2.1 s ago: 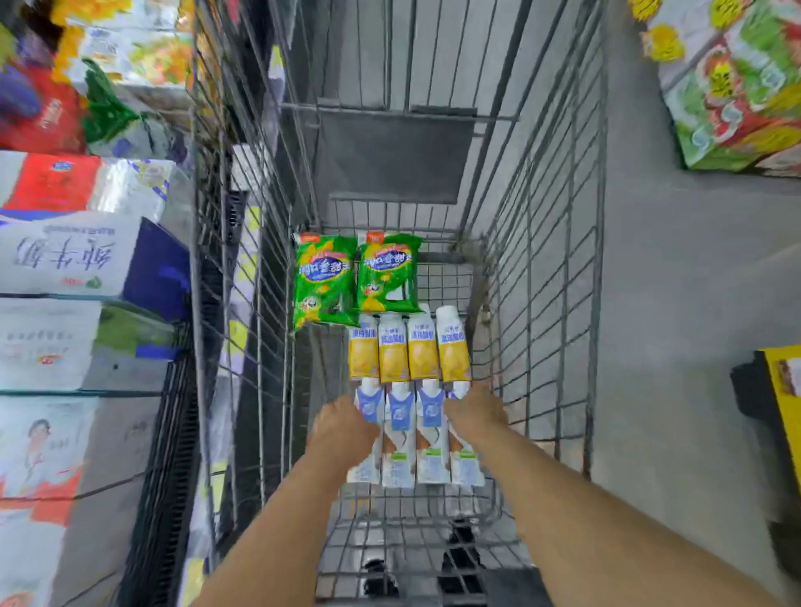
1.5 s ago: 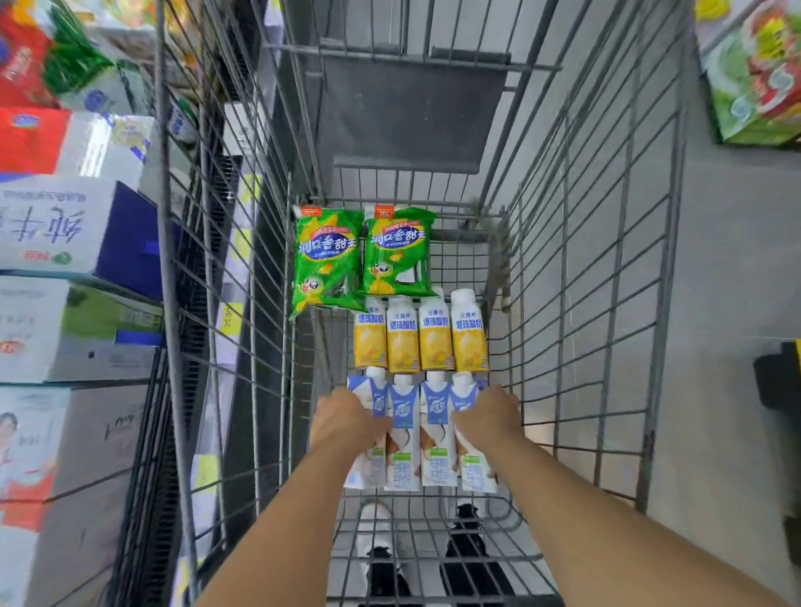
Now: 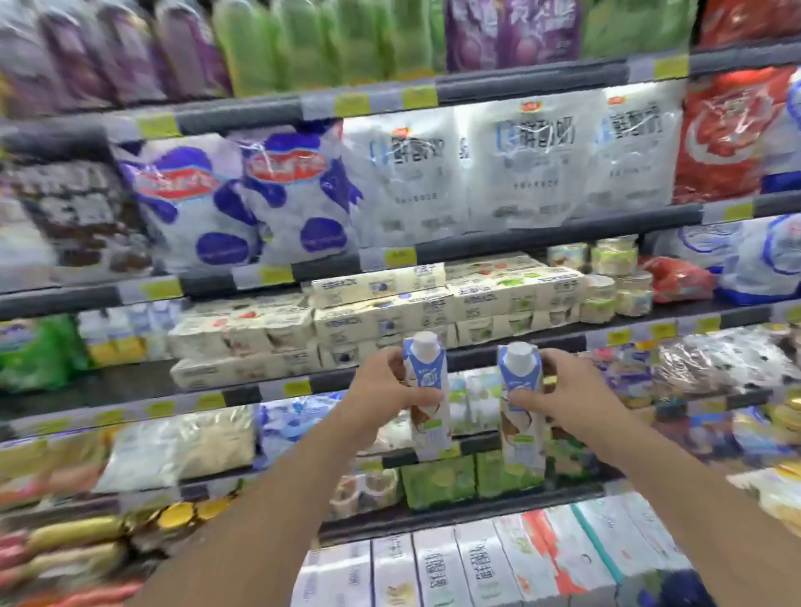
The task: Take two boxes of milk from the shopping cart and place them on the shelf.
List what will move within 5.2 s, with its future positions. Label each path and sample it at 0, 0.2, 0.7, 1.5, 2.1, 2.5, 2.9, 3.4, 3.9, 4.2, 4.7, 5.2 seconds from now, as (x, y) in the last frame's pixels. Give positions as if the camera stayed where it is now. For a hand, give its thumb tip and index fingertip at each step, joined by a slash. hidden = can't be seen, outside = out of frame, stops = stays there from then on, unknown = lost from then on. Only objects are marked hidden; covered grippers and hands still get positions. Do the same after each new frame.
blue and white milk carton: (428, 395) (268, 406) outside (83, 361) (119, 348) (128, 346) stops
blue and white milk carton: (522, 404) (375, 401) (60, 418) (123, 352) (140, 344) (153, 343) (160, 341) stops
left hand: (428, 403)/(410, 371) (269, 412)/(253, 384) outside (88, 362)/(78, 347) (125, 353)/(110, 336) (128, 355)/(126, 340) (126, 355)/(123, 341) (126, 353)/(126, 340) (92, 387)/(97, 372) (88, 397)/(99, 367) (298, 466)/(312, 414) (601, 576)/(615, 509)
right hand: (492, 398)/(504, 372) (342, 403)/(359, 376) (18, 419)/(64, 402) (109, 348)/(124, 336) (127, 343)/(141, 334) (134, 353)/(158, 337) (144, 350)/(167, 335) (141, 353)/(164, 336) (97, 372)/(132, 361) (104, 383)/(145, 362) (357, 502)/(408, 453) outside

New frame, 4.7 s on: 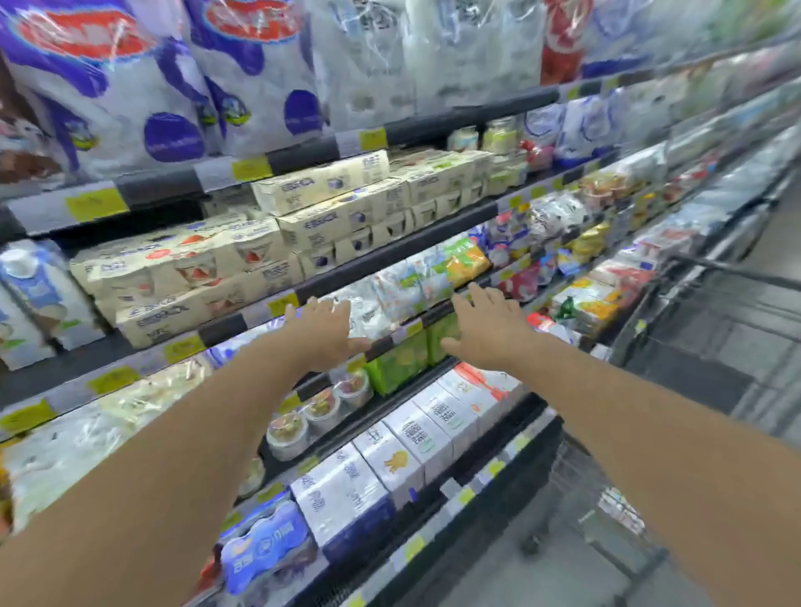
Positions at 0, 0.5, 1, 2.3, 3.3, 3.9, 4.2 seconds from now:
blue and white milk carton: hidden (622, 492) (622, 492) (623, 498) (620, 290) (391, 277) (139, 384)
blue and white milk carton: hidden (644, 503) (644, 503) (646, 504) (677, 292) (436, 255) (214, 339)
left hand: (366, 340)/(344, 303) (580, 325)/(568, 293) (694, 371)/(687, 348) (633, 496)/(615, 489) (619, 288)/(601, 285) (388, 273)/(359, 274) (151, 365)/(111, 368)
right hand: (441, 336)/(457, 292) (648, 340)/(681, 319) (743, 388)/(771, 390) (635, 496)/(648, 513) (662, 298)/(671, 294) (423, 270)/(421, 252) (212, 357)/(216, 330)

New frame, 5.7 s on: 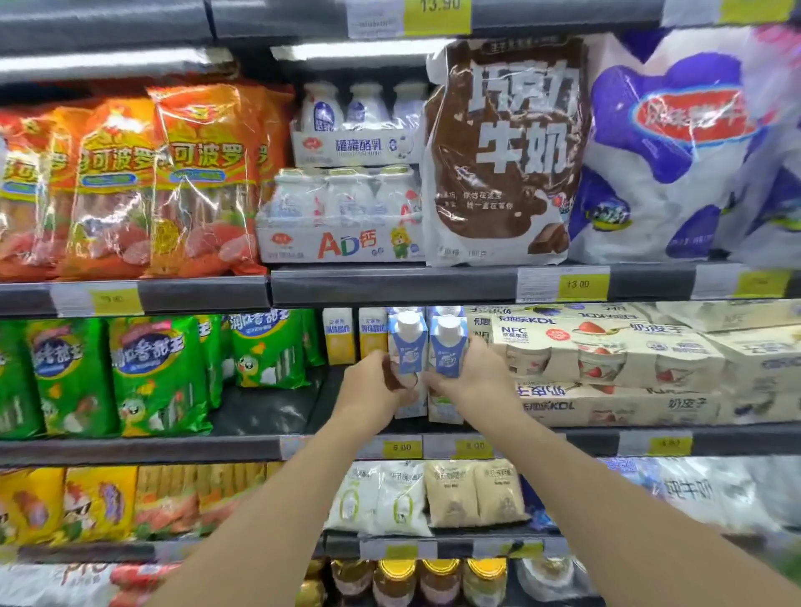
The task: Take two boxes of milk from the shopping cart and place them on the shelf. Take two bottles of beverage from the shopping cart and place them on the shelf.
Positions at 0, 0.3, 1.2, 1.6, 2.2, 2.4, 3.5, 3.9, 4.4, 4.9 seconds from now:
left hand: (416, 392)/(400, 375) (417, 390)/(399, 369) (500, 434)/(481, 397) (695, 471)/(675, 394) outside unknown
right hand: (423, 374)/(450, 356) (437, 373)/(463, 356) (540, 397)/(563, 379) (798, 529)/outside unknown

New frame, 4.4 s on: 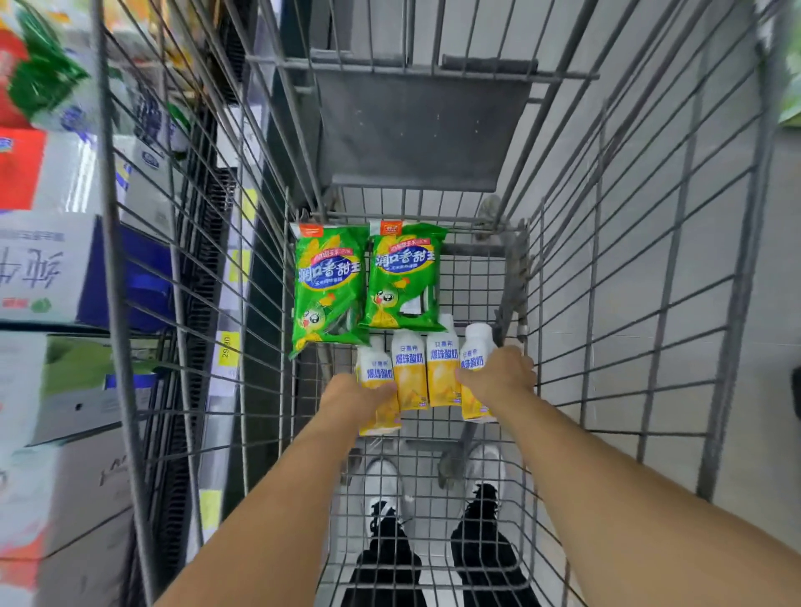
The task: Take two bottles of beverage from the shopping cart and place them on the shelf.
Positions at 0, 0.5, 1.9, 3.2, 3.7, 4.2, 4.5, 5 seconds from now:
yellow and white beverage bottle: (377, 388) (312, 414) hidden hidden hidden hidden hidden hidden
yellow and white beverage bottle: (478, 372) (477, 351) hidden hidden hidden hidden hidden hidden
left hand: (392, 387)/(373, 400) (344, 435)/(333, 432) unknown
right hand: (453, 369)/(497, 360) (438, 374)/(484, 339) unknown

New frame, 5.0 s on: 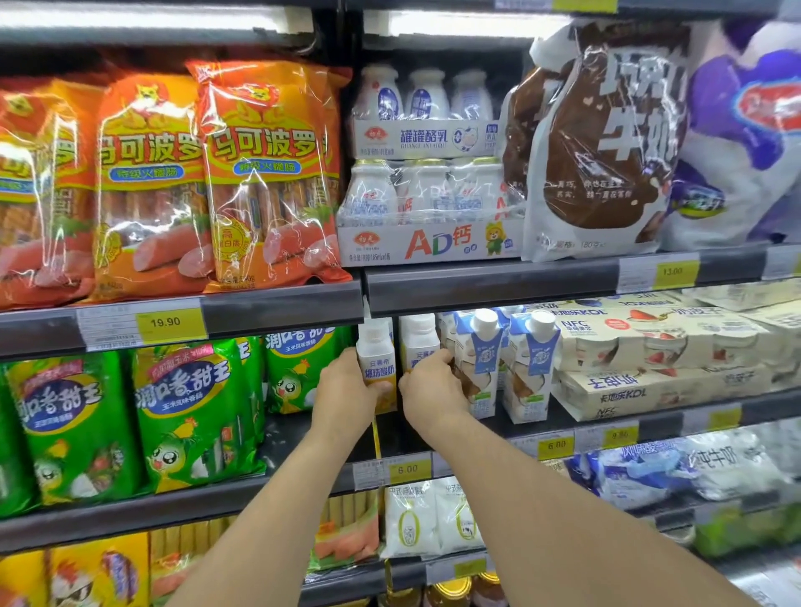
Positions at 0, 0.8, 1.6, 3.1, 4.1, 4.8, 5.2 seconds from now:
yellow and white beverage bottle: (378, 364) (382, 361) (379, 347) stops
left hand: (388, 383)/(368, 362) (393, 375)/(370, 358) (407, 430)/(371, 413) outside outside outside outside
right hand: (415, 379)/(441, 361) (417, 392)/(440, 368) (420, 412)/(440, 412) outside outside outside outside

